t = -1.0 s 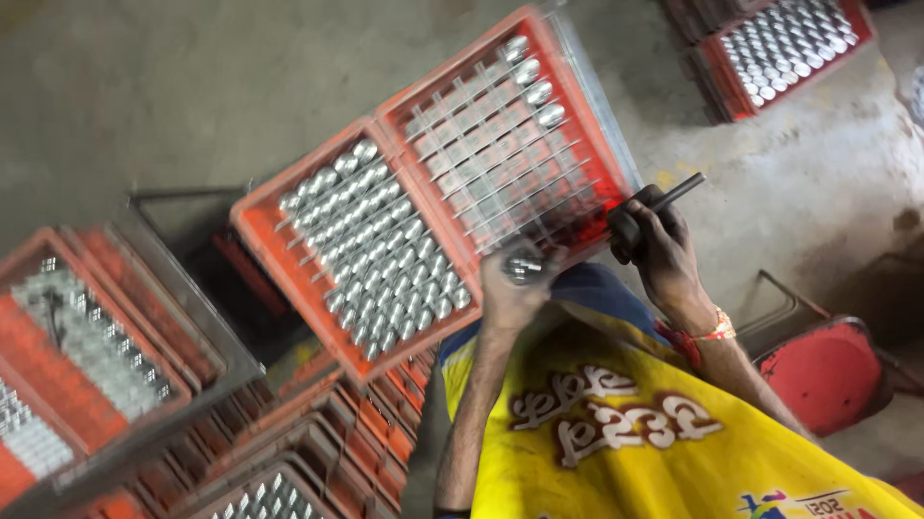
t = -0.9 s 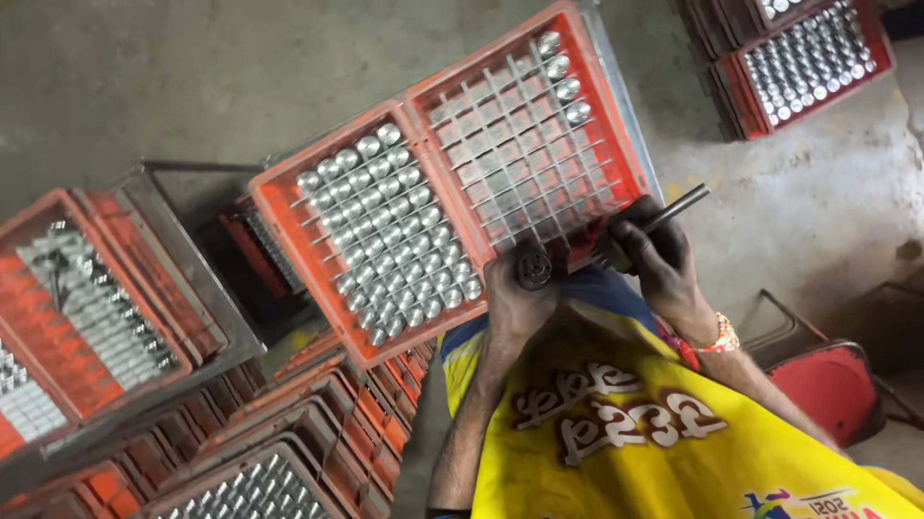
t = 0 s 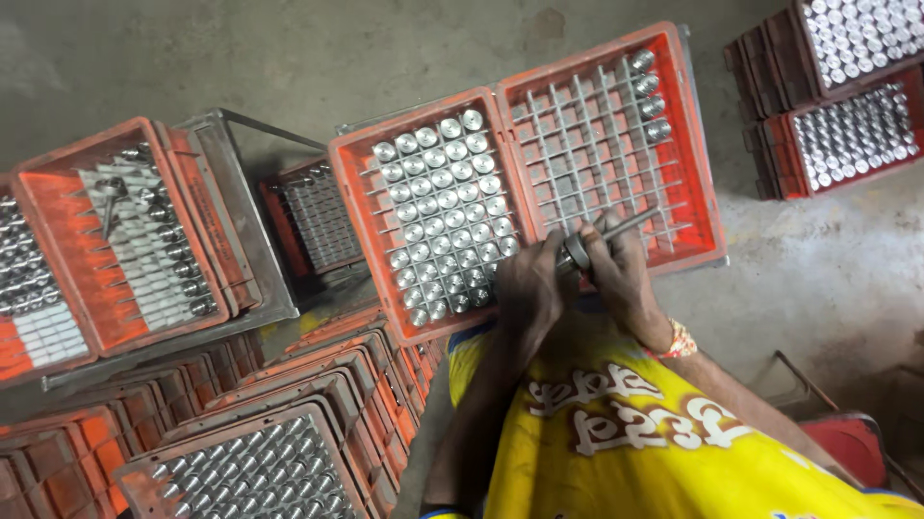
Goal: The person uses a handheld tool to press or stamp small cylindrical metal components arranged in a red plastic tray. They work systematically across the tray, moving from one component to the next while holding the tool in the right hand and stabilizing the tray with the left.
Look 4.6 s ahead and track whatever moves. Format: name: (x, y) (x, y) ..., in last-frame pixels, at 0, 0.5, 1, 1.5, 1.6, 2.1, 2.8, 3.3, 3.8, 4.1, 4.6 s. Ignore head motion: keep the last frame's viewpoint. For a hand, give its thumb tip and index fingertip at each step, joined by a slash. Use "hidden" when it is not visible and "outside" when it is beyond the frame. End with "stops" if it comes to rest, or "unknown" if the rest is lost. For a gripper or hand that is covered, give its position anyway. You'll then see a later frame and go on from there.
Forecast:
metal gauge tool with rod handle: (585, 247) (576, 246) (590, 249) (803, 221) (854, 214) (789, 250) (749, 236) (618, 248) (727, 192) (803, 201) (728, 242)
cylindrical metal component: (556, 264) (554, 260) (564, 265) (389, 249) (389, 236) stops
cylindrical metal component: (658, 131) (658, 131) (658, 131) (658, 131) (658, 131) (658, 131) (603, 215) (589, 273) (458, 255) (383, 226) (383, 220)
left hand: (559, 267)/(558, 232) (579, 263)/(565, 231) (583, 274)/(568, 250) (396, 256)/(379, 244) (389, 258)/(378, 240) (554, 192)/(546, 165) (609, 217)/(602, 204) (625, 278)/(620, 271) (482, 247)/(467, 253) (390, 231)/(381, 220) (495, 182)/(490, 171)
right hand: (589, 228)/(596, 250) (575, 230)/(580, 244) (594, 234)/(597, 248) (897, 189)/(852, 192) (893, 192)/(842, 200) (820, 240)/(790, 241) (767, 215)/(739, 221) (609, 244)/(607, 250) (753, 177)/(725, 187) (835, 189)/(805, 209) (749, 230)/(729, 237)

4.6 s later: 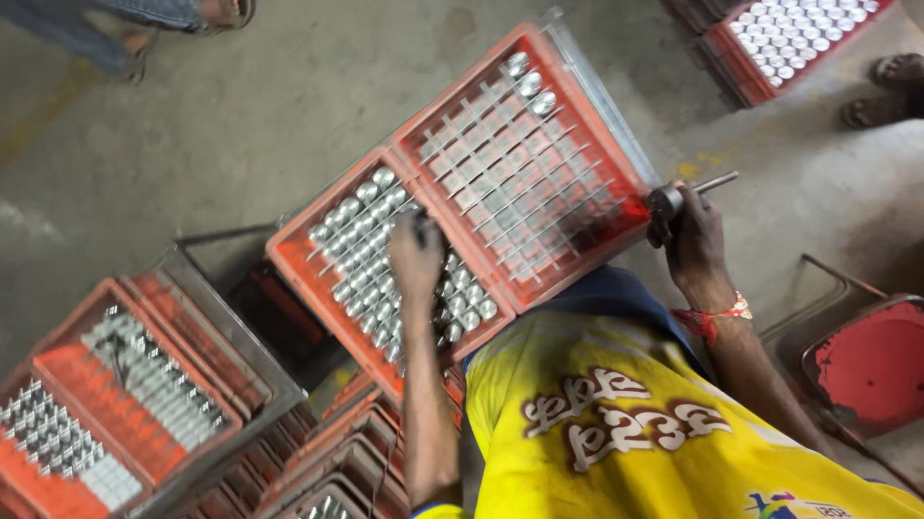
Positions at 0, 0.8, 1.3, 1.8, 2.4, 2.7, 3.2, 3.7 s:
metal gauge tool with rod handle: (670, 202) (715, 189) (519, 276) (514, 279) (527, 280) (539, 282) (672, 240) (803, 199)
cylindrical metal component: (543, 104) (486, 227) (507, 295) (494, 302) (503, 303) (502, 308) (387, 326) (326, 278)
left hand: (427, 222)/(420, 212) (507, 220)/(492, 217) (520, 264)/(511, 285) (514, 284)/(500, 276) (528, 308)/(510, 281) (517, 326)/(501, 281) (406, 332)/(385, 309) (326, 285)/(313, 276)
right hand: (685, 183)/(669, 197) (726, 178)/(713, 176) (514, 260)/(535, 271) (509, 257)/(523, 276) (528, 259)/(529, 278) (541, 258)/(538, 275) (763, 209)/(735, 222) (826, 196)/(797, 220)

